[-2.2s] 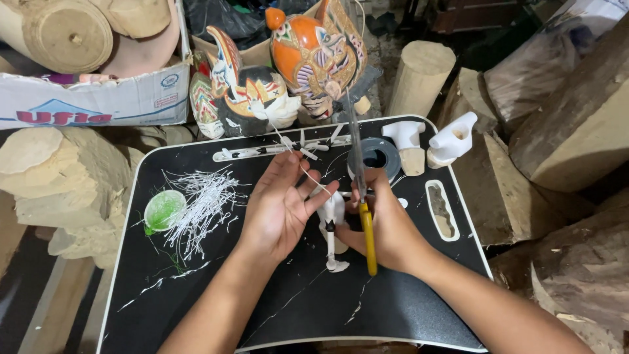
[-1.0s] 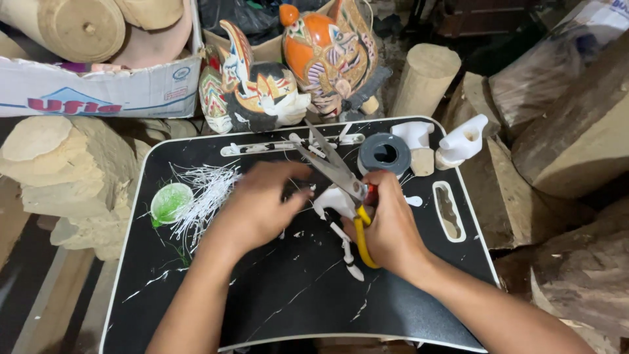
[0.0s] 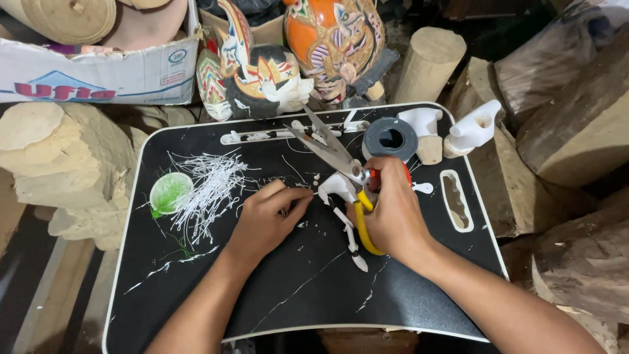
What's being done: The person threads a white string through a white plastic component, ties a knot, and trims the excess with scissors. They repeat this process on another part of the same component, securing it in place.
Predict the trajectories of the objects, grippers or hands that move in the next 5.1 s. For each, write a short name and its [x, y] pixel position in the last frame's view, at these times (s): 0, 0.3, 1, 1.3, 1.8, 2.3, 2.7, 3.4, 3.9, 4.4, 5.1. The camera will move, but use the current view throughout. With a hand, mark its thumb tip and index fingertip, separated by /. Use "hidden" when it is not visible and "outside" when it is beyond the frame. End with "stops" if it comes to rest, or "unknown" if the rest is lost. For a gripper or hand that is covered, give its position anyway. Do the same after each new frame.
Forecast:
scissors with red and yellow handles: [360, 177] [366, 179] [397, 214] [393, 231] [386, 229] [379, 225] [376, 227] [364, 221] [352, 223] stops
jointed white puppet arm: [349, 232] [344, 222] [322, 225] stops
left hand: [309, 198]/[312, 192] [309, 195]/[310, 190] [297, 188]/[305, 189] [298, 186]/[303, 186] [297, 183]/[300, 183] [293, 181]/[296, 177] [296, 181]/[296, 178] [299, 184]/[299, 180] stops
right hand: [348, 203]/[369, 165] [349, 206]/[369, 166] [425, 239]/[392, 232] [406, 257]/[402, 259] [403, 245]/[390, 253] [397, 228]/[383, 247] [391, 229]/[380, 250] [379, 216]/[375, 251] [371, 211]/[356, 258] [359, 215]/[345, 254] [362, 207]/[363, 257]

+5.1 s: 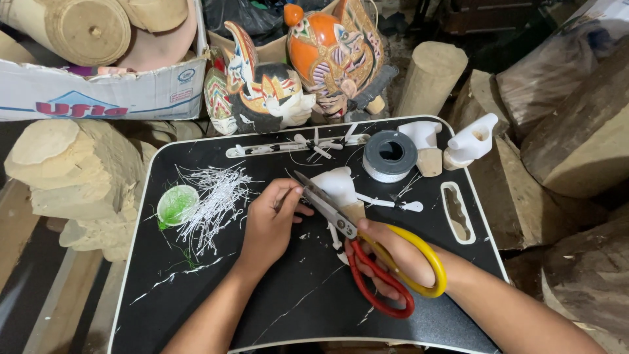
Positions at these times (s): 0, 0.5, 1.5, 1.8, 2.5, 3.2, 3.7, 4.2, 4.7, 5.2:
scissors with red and yellow handles: [351, 231] [350, 231] [389, 186] [393, 198] [391, 274] [383, 271] stops
jointed white puppet arm: [333, 234] [333, 234] [333, 234] [333, 234] [333, 234] [333, 234] [333, 234] [301, 229] stops
left hand: [300, 194]/[306, 190] [300, 194]/[305, 191] [294, 189]/[293, 184] [302, 193]/[305, 183] [300, 192]/[309, 184] [303, 191]/[309, 188] stops
right hand: [364, 218]/[366, 267] [368, 210]/[350, 260] [381, 200]/[383, 211] [389, 213]/[388, 208] [433, 283]/[395, 262] [423, 271]/[388, 253] [349, 200]/[346, 187] [317, 185]/[312, 184] [313, 181]/[313, 185] [310, 184]/[317, 184]

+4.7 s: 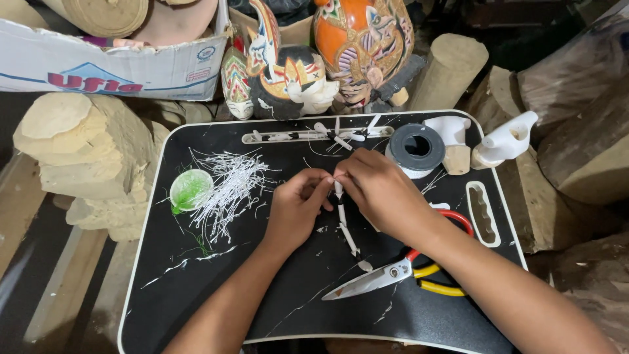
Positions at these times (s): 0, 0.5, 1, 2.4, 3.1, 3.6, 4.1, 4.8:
jointed white puppet arm: [344, 227] [348, 228] [348, 229] [349, 229] [346, 227] [340, 220] [329, 223] [327, 214]
left hand: [330, 183]/[332, 182] [329, 185]/[332, 186] [323, 184]/[328, 180] [330, 183]/[332, 191] [340, 199]/[332, 174] [337, 199]/[333, 164] [334, 198]/[330, 163] [320, 194]/[319, 156]
right hand: [340, 175]/[340, 179] [336, 178]/[342, 178] [335, 178]/[342, 178] [341, 180]/[344, 183] [357, 197]/[356, 159] [356, 184]/[366, 154] [386, 171]/[367, 166] [372, 241]/[353, 159]

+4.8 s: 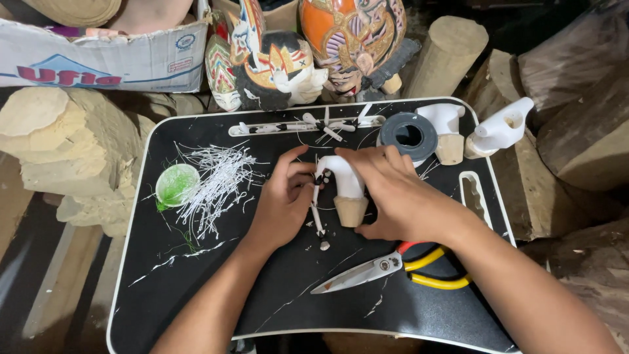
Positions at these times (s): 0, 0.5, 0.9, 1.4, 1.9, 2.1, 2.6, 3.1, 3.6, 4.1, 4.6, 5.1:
white puppet torso with wooden base: [347, 187] [344, 183] [342, 181] [337, 182] [332, 183] stops
jointed white puppet arm: [316, 209] [304, 213] stops
jointed white puppet arm: [376, 186] [376, 186] [376, 186] [376, 186] [376, 186] [376, 186] [376, 186] [376, 186] [376, 186] [372, 183] [382, 175] [395, 188]
left hand: [311, 188]/[308, 149] [288, 184]/[297, 165] [289, 195]/[296, 188] [294, 188]/[300, 180] [295, 185]/[298, 173] [295, 185]/[298, 174] [294, 184]/[295, 175] [297, 187]/[295, 175] [296, 187]/[295, 174] [294, 186]/[293, 173] stops
right hand: [365, 236]/[343, 151] [362, 228]/[339, 151] [359, 228]/[339, 152] [347, 221]/[338, 152] [374, 147]/[369, 134] [370, 142]/[363, 127] [375, 144]/[364, 125] [368, 131]/[362, 121] [369, 143]/[363, 126] [395, 195]/[400, 185] [405, 183]/[398, 169] [402, 185]/[396, 182]

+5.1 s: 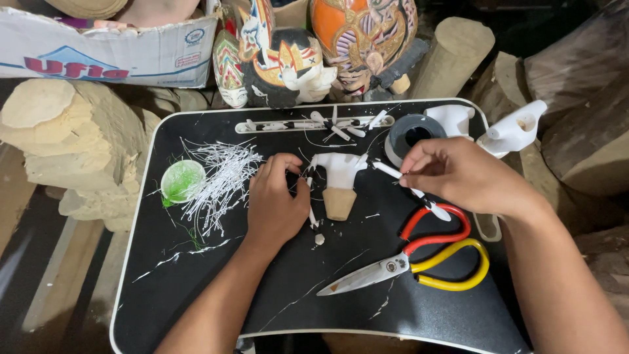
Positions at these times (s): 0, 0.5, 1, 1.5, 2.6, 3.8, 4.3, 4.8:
jointed white puppet arm: [410, 186] [400, 192] [404, 196] [396, 179] [379, 210] [374, 161] [353, 207] [325, 189]
left hand: [299, 183]/[299, 165] [299, 182]/[299, 165] [299, 181]/[299, 164] [299, 181]/[299, 164] [299, 184]/[301, 166] [307, 174]/[319, 167] [343, 200]/[336, 184] [318, 180]/[318, 180]
right hand: [410, 184]/[403, 181] [408, 190]/[392, 191] [415, 208]/[392, 188] [408, 178]/[386, 172] [384, 203]/[377, 192] [379, 167]/[380, 150] [346, 207]/[358, 178] [366, 191]/[360, 157]

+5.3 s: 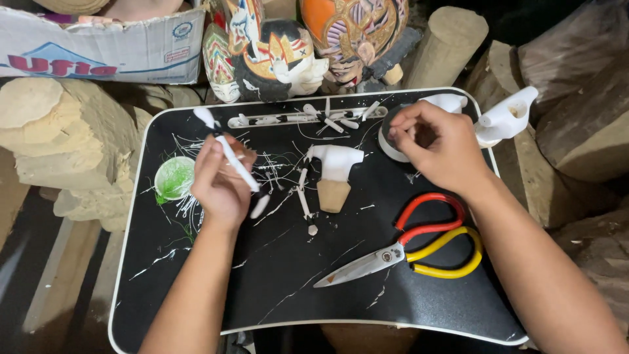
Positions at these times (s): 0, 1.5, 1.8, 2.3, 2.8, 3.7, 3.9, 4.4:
jointed white puppet arm: [234, 163] [271, 156] [289, 170] [318, 186] [303, 179] stops
left hand: [216, 145]/[232, 142] [279, 160]/[276, 156] [310, 166]/[308, 165] [335, 183]/[331, 183] [327, 180]/[325, 145] [323, 178]/[320, 153] [330, 179]/[322, 153] [334, 176]/[322, 157]
right hand: [398, 136]/[395, 126] [394, 145]/[392, 138] [384, 151]/[385, 139] [359, 190]/[359, 167] [373, 165]/[371, 157] [370, 173]/[367, 161] [371, 174]/[366, 162] [369, 172]/[362, 164]

